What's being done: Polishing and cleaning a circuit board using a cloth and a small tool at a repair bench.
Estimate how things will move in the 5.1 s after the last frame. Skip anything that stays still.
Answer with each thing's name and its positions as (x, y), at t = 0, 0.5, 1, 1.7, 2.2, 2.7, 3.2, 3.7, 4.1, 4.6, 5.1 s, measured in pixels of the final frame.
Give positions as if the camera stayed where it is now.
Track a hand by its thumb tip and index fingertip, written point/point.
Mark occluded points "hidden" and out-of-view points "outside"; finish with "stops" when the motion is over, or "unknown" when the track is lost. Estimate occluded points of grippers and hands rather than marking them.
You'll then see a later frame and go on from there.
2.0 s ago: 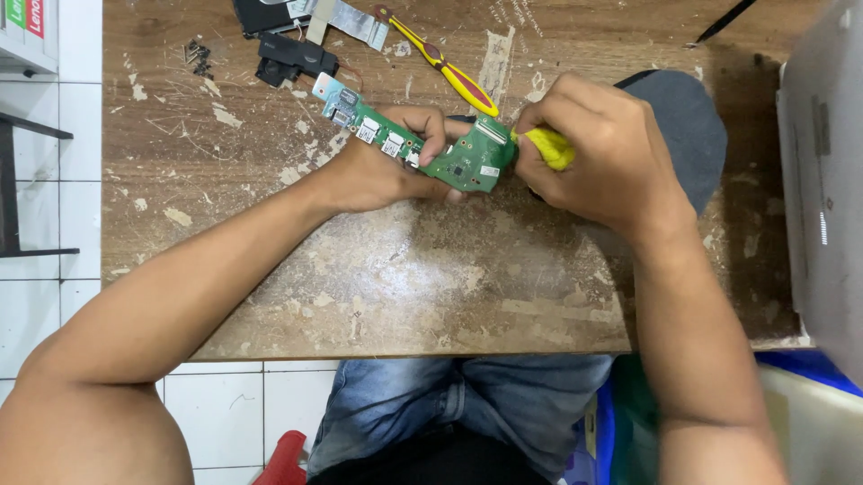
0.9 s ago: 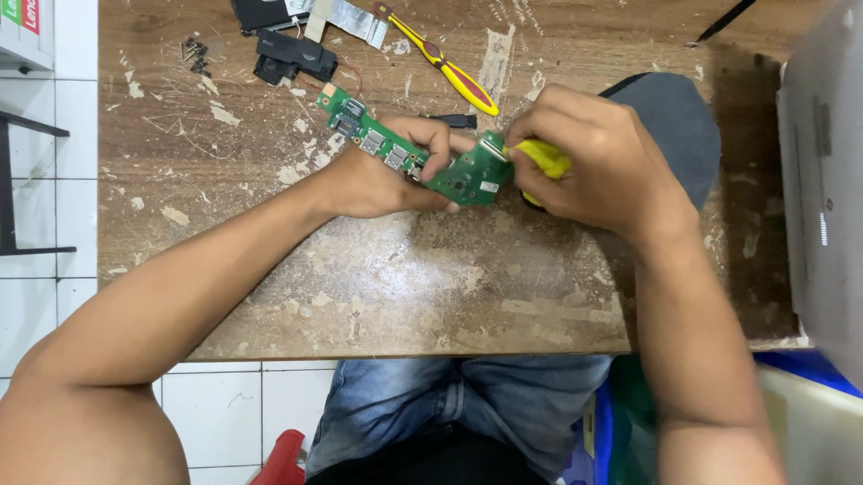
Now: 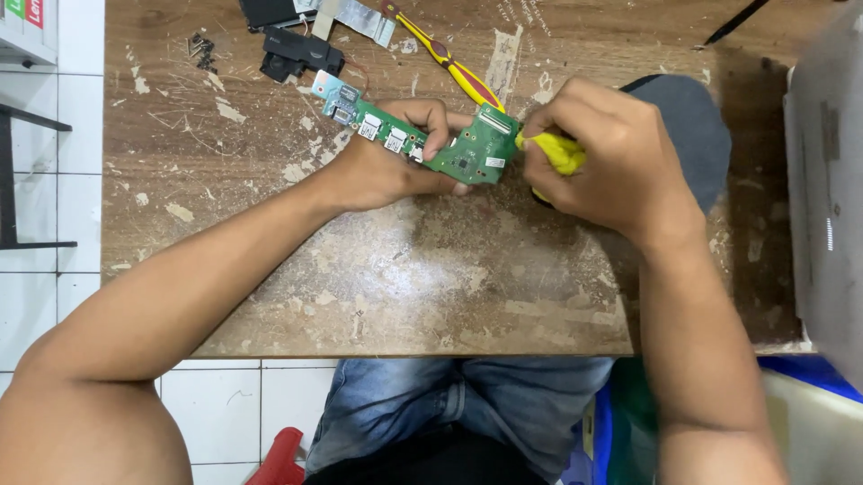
yellow and gray cloth: (676, 135) (673, 145) (664, 149) (642, 159) (635, 158) (613, 158) (608, 157) (606, 162) (631, 158) (639, 159) (649, 164)
left hand: (464, 190)/(429, 163) (466, 191)/(433, 163) (467, 189)/(435, 162) (459, 180)/(434, 161) (461, 179)/(435, 161) (464, 186)/(455, 147) (469, 189)/(455, 147) (475, 192)/(475, 141) (474, 189)/(479, 111) (478, 190)/(484, 119) (472, 177)/(454, 143)
right hand: (538, 139)/(537, 138) (531, 143)/(526, 135) (518, 141)/(519, 136) (491, 167)/(488, 161) (485, 175)/(479, 169) (462, 180)/(462, 176) (457, 181)/(457, 173) (453, 169)/(458, 165) (485, 153)/(486, 153) (490, 137)/(495, 135) (504, 135)/(511, 134)

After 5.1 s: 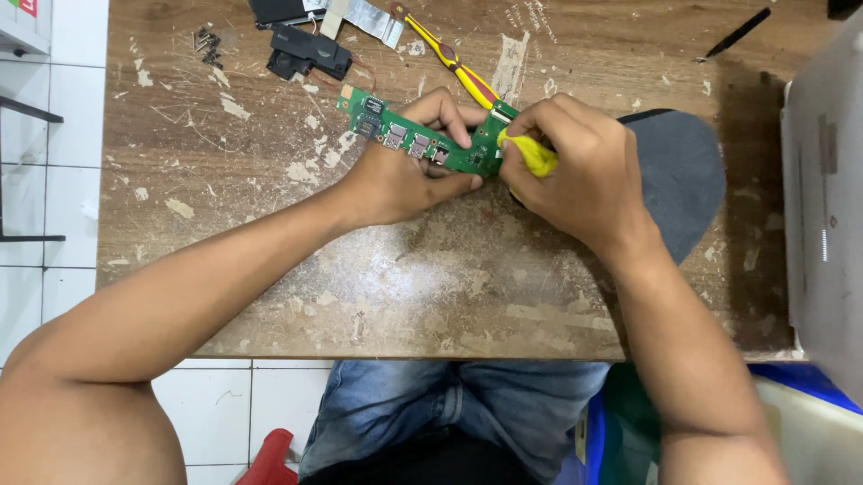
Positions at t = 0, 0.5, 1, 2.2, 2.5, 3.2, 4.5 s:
left hand: (479, 181)/(462, 146) (484, 191)/(475, 158) stops
right hand: (511, 139)/(519, 138) (502, 133)/(508, 134) (491, 150)/(492, 148) (500, 143)/(498, 141) (498, 141)/(500, 138) (505, 131)/(509, 130) (492, 134)/(493, 132)

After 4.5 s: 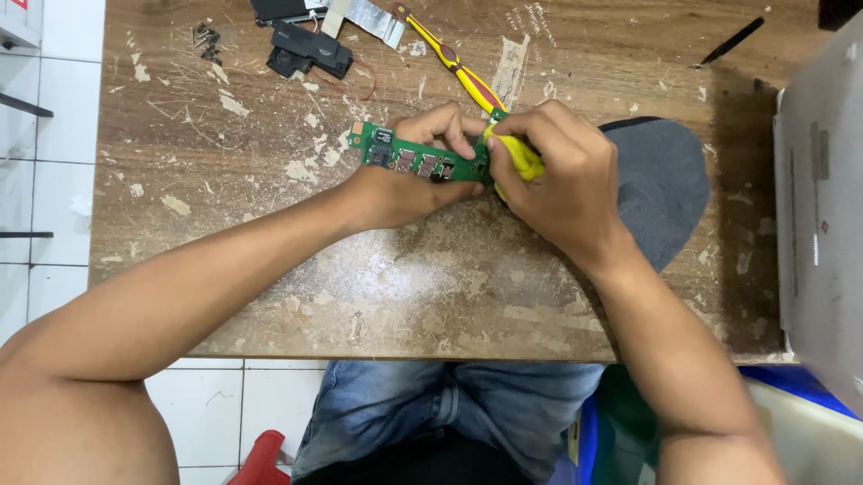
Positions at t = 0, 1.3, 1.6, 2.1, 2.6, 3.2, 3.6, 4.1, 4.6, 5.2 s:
yellow and gray cloth: (642, 181) (616, 165) (630, 159) (638, 156) (634, 156) (648, 160) (659, 160) (669, 162) (670, 161) (660, 156)
left hand: (480, 183)/(471, 160) (478, 184)/(494, 131) (473, 178)/(493, 134) (466, 157)/(481, 130) (473, 163)/(479, 132) (472, 159)/(479, 135) (467, 161)/(477, 129) (465, 160)/(478, 127) (470, 168)/(487, 125) (474, 187)/(501, 143)
right hand: (492, 135)/(494, 134) (470, 178)/(468, 173) (489, 170)/(486, 167) (499, 170)/(499, 165) (493, 169)/(493, 163) (502, 146)/(512, 146) (514, 137)/(524, 138) (523, 126)/(533, 131) (523, 125)/(530, 128) (509, 134)/(516, 134)

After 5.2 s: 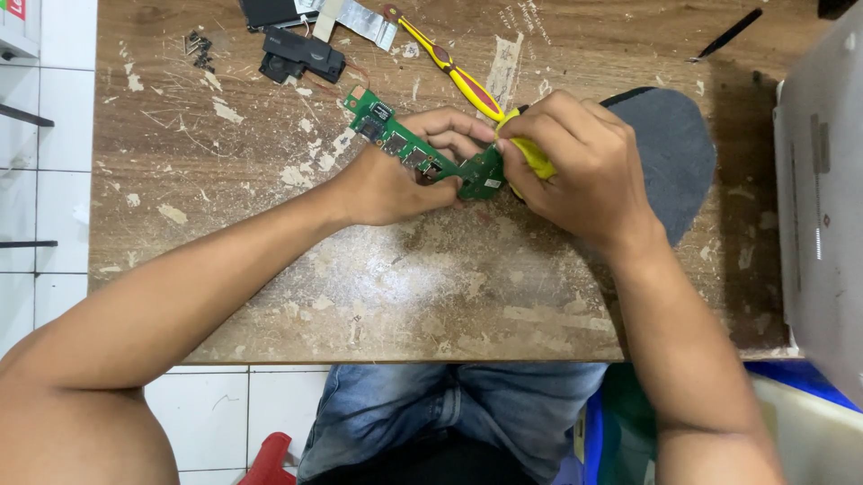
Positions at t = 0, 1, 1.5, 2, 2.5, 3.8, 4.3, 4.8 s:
green circuit board: (429, 163) (426, 143) (440, 159) (439, 160) (438, 153) (428, 169) (416, 169) (417, 174)
yellow and gray cloth: (655, 155) (662, 156) (643, 158) (616, 151) (628, 152) (686, 150) stops
left hand: (470, 188)/(496, 144) (466, 160)/(484, 102) (475, 191)/(500, 111) (471, 192)/(499, 108) (471, 192)/(496, 98) (480, 187)/(473, 102) (474, 184)/(449, 97) (474, 182)/(463, 88)
right hand: (503, 134)/(511, 134) (517, 137)/(521, 141) (493, 144)/(500, 140) (461, 179)/(464, 177) (475, 172)/(472, 165) (505, 137)/(503, 102) (498, 134)/(504, 128) (495, 131)/(472, 94)

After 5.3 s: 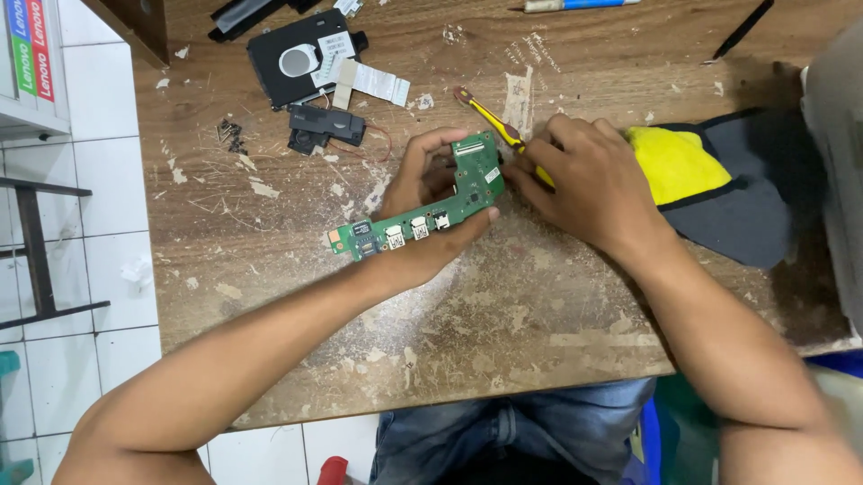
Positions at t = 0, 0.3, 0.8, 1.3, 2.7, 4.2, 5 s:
green circuit board: (438, 216) (443, 216) (445, 217) (442, 218) (436, 201) (433, 196) (445, 201)
yellow and red toothbrush: (516, 144) (530, 155) (539, 152) (542, 154) (559, 179) (553, 184) (528, 204)
left hand: (494, 210)/(463, 134) (499, 216)/(481, 134) (506, 224)/(483, 134) (512, 229)/(497, 131) (499, 213)/(490, 116) (497, 212)/(485, 113) (503, 216)/(501, 122)
right hand: (518, 170)/(535, 170) (532, 177)/(536, 150) (561, 172)/(542, 154) (542, 157)/(532, 171) (543, 177)/(548, 194) (539, 182)/(538, 200) (502, 202)/(504, 212)

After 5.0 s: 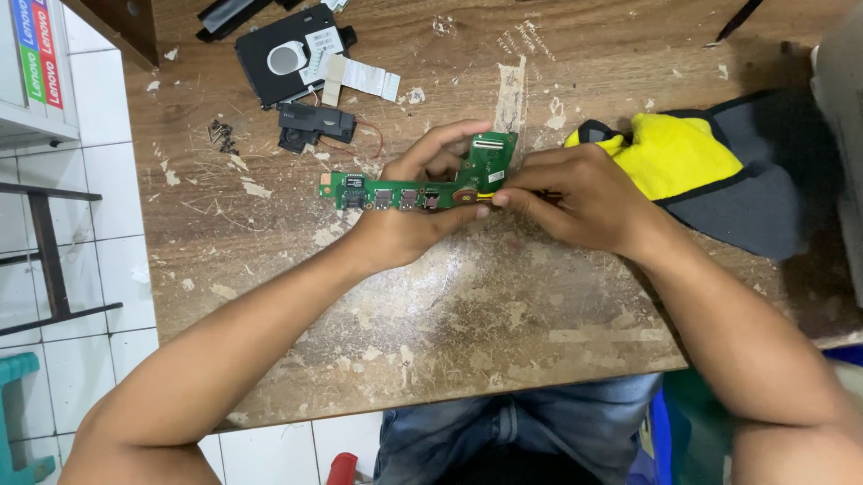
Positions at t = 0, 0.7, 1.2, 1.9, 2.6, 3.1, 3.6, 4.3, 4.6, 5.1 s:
green circuit board: (434, 195) (430, 194) (433, 197) (430, 190) (428, 191) (420, 188) (418, 185) (428, 198) stops
yellow and red toothbrush: (519, 197) (525, 182) (518, 193) (522, 179) (522, 175) (528, 186) (531, 184) (519, 195) stops
left hand: (494, 210)/(488, 113) (494, 211)/(482, 109) (497, 221)/(489, 128) (496, 214)/(483, 114) (497, 216)/(482, 118) (493, 213)/(474, 110) (488, 212)/(470, 108) (497, 226)/(485, 128) stops
right hand: (493, 195)/(495, 206) (505, 179)/(511, 189) (495, 197)/(521, 195) (500, 179)/(534, 185) (503, 178)/(536, 184) (509, 189)/(544, 189) (511, 189)/(547, 188) (497, 197)/(529, 199) stops

